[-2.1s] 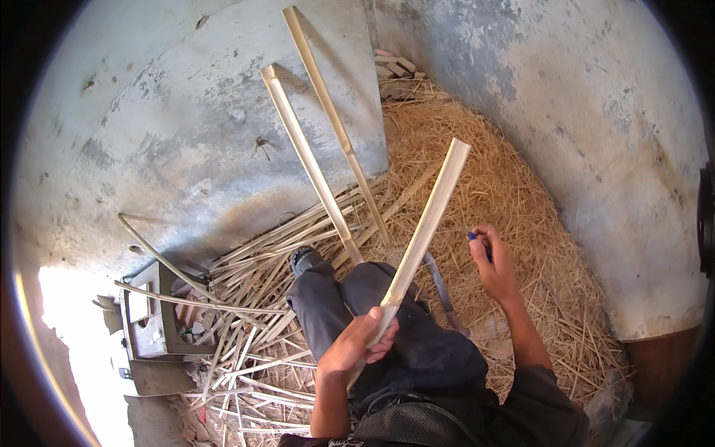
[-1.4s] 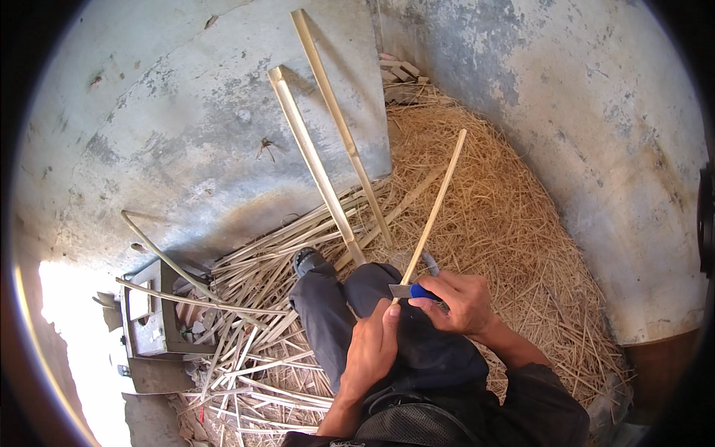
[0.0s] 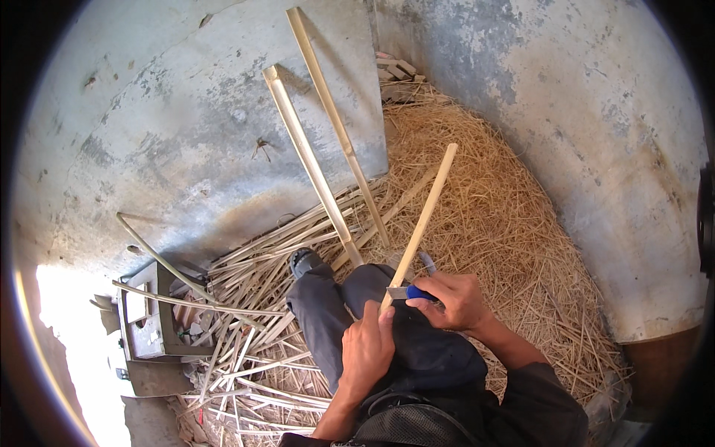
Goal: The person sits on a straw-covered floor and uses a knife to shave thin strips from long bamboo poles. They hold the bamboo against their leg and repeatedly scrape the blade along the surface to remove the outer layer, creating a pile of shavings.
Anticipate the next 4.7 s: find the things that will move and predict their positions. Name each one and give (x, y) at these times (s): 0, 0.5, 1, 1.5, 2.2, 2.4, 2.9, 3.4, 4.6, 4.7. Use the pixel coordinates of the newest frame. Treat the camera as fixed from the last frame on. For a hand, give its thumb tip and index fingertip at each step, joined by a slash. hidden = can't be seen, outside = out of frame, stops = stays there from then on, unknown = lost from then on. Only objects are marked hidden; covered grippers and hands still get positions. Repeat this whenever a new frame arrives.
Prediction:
split bamboo slat: (411, 250) (409, 258) (416, 284) (382, 266) (408, 257) (413, 258) (412, 257) (420, 250) (415, 234) (414, 235)
blue-handled utility knife: (417, 294) (420, 285) (507, 185) (494, 241) (456, 257) (447, 263) (447, 259) (450, 257) (418, 285) (418, 283)
left hand: (390, 310)/(380, 316) (390, 311)/(378, 319) (385, 344)/(376, 351) (354, 307)/(376, 336) (388, 307)/(385, 272) (392, 311)/(389, 274) (387, 303)/(388, 273) (386, 308)/(402, 331) (395, 307)/(385, 312) (395, 307)/(385, 311)
right hand: (406, 303)/(417, 286) (410, 295)/(422, 278) (497, 182)/(500, 179) (490, 250)/(496, 243) (438, 259)/(426, 246) (423, 268)/(415, 255) (416, 264)/(414, 262) (436, 265)/(432, 259) (410, 295)/(421, 278) (410, 294)/(421, 276)

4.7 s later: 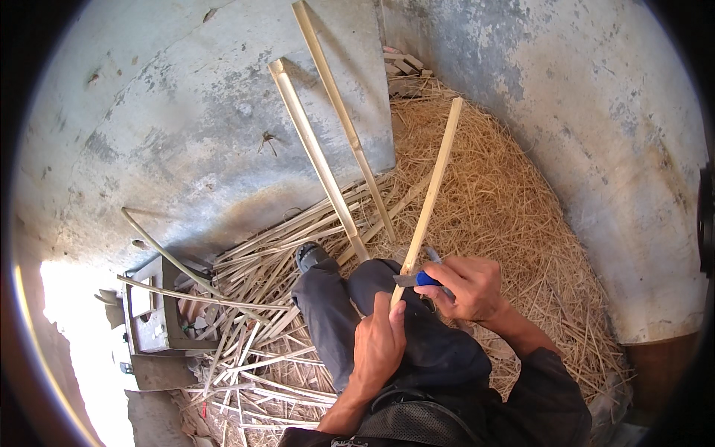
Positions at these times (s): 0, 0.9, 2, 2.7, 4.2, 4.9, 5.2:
split bamboo slat: (421, 230) (404, 234) (424, 258) (420, 235) (425, 236) (423, 245) (423, 242)
blue-handled utility knife: (425, 279) (446, 261) (523, 190) (418, 287) (425, 282) (432, 285) (426, 280)
left hand: (401, 302)/(391, 307) (383, 302)/(378, 311) (395, 327)/(391, 336) (397, 304)/(397, 313) (399, 306)/(393, 313) (399, 313)/(389, 319) (400, 312)/(389, 318)
right hand: (417, 289)/(428, 272) (432, 270)/(442, 253) (508, 185)/(509, 187) (410, 297)/(420, 279) (415, 292)/(426, 273) (421, 295)/(431, 277) (418, 288)/(429, 273)

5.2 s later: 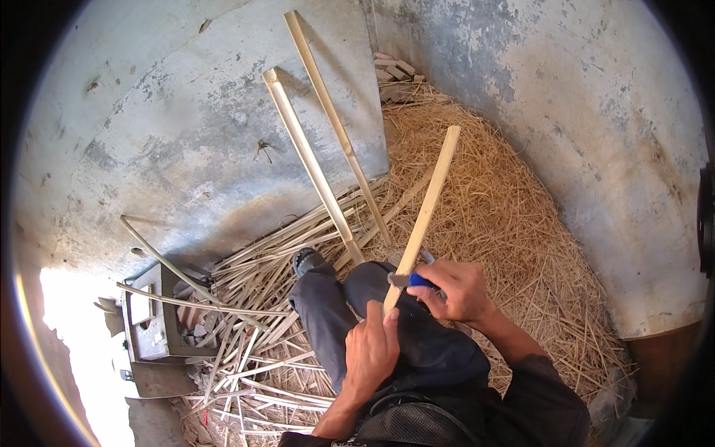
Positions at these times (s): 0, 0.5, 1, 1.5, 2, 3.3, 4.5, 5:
split bamboo slat: (414, 244) (422, 282) (387, 251) (387, 244) (400, 242) (412, 268) (406, 238) (413, 262)
blue-handled utility knife: (418, 280) (491, 180) (469, 220) (465, 225) (432, 272) (465, 195) (414, 282) (466, 199)
left hand: (395, 313)/(383, 319) (390, 342)/(383, 348) (363, 313)/(379, 327) (359, 306)/(383, 325) (369, 305)/(392, 329) (375, 335)/(383, 352) (381, 315)/(376, 324) (382, 335)/(376, 344)
right hand: (411, 288)/(421, 273) (480, 177)/(477, 181) (467, 220)/(470, 209) (462, 228)/(460, 205) (421, 285)/(430, 264) (455, 201)/(461, 186) (406, 291)/(415, 274) (456, 204)/(458, 196)

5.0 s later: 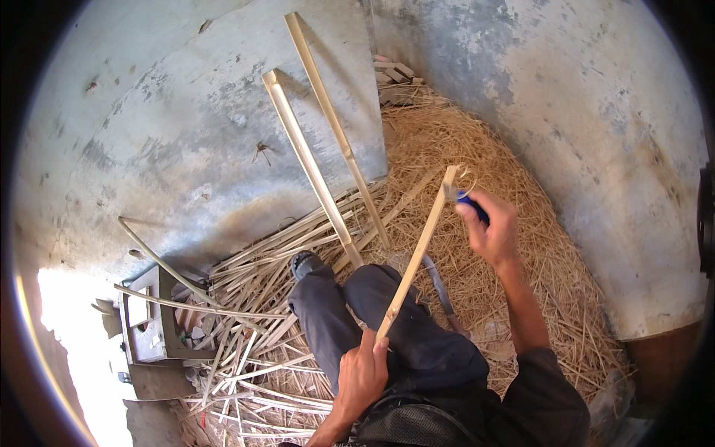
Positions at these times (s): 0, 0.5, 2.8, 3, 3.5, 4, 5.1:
split bamboo slat: (413, 266) (402, 260) (409, 246) (409, 246) (408, 281) (379, 263) (402, 258)
blue-handled utility knife: (467, 202) (444, 254) (412, 296) (410, 296) (494, 178) (486, 238) hidden
left hand: (382, 338)/(376, 347) (381, 329)/(368, 335) (388, 319)/(380, 326) (388, 322)/(378, 330) (375, 349)/(368, 362) (350, 323)/(370, 349) (363, 319)/(385, 354)
right hand: (456, 208)/(458, 199) (432, 261)/(439, 248) (403, 306)/(415, 288) (408, 297)/(419, 280) (481, 181)/(484, 182) (471, 245)/(477, 246) (454, 309)/(455, 320)

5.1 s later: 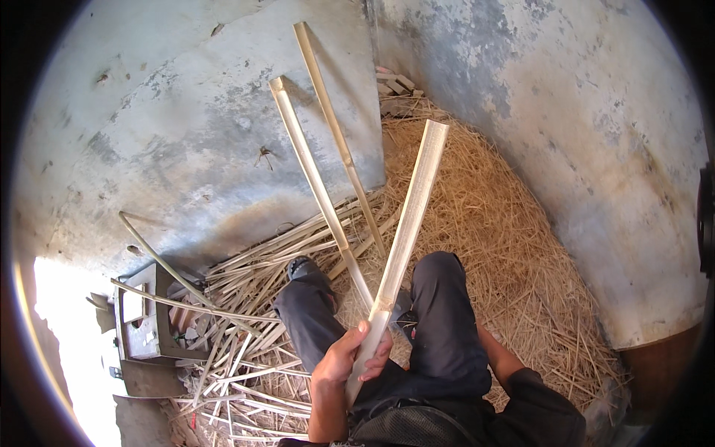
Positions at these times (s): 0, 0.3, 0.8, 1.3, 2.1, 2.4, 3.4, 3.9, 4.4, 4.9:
split bamboo slat: (398, 259) (390, 261) (392, 278) (394, 275) (397, 274) (435, 262) (356, 265) (394, 240) (395, 232) (395, 242)
blue-handled utility knife: hidden hidden hidden hidden hidden hidden (477, 274) (426, 285) (401, 289) (417, 257)
left hand: (359, 317)/(379, 353) (356, 317)/(371, 349) (393, 292)/(384, 300) (400, 279)/(395, 288) (400, 293)/(400, 300) (414, 331)/(415, 331) (358, 283)/(363, 289) (365, 304)/(388, 325) (378, 308)/(378, 314) (377, 314)/(373, 319)
right hand: (448, 317)/(448, 327) (446, 315)/(446, 326) (448, 314)/(447, 325) (448, 313)/(448, 323) (450, 314)/(450, 325) (459, 330)/(460, 341) (479, 258)/(469, 261) (413, 299)/(418, 274) (394, 302)/(399, 278) (411, 267)/(418, 250)

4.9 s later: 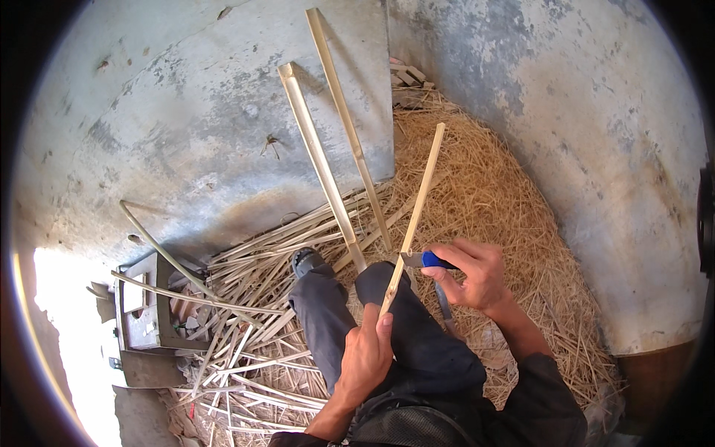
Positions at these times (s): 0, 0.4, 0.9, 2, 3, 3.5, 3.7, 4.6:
split bamboo slat: (408, 241) (411, 259) (399, 252) (427, 235) (429, 247) (423, 242) (422, 256) (410, 255)
blue-handled utility knife: (431, 259) (463, 208) (476, 210) (429, 290) (450, 271) (435, 275) (456, 246) (478, 221)
left hand: (386, 315)/(381, 320) (384, 330)/(376, 333) (375, 319)/(369, 319) (402, 306)/(392, 304) (395, 320)/(392, 327) (395, 314)/(390, 317) (392, 322)/(386, 326) (374, 311)/(387, 335)
right hand: (425, 269)/(433, 251) (448, 217)/(456, 203) (465, 212)/(471, 208) (418, 301)/(428, 279) (437, 281)/(446, 263) (422, 287)/(433, 270) (440, 255)/(447, 240) (465, 225)/(469, 223)

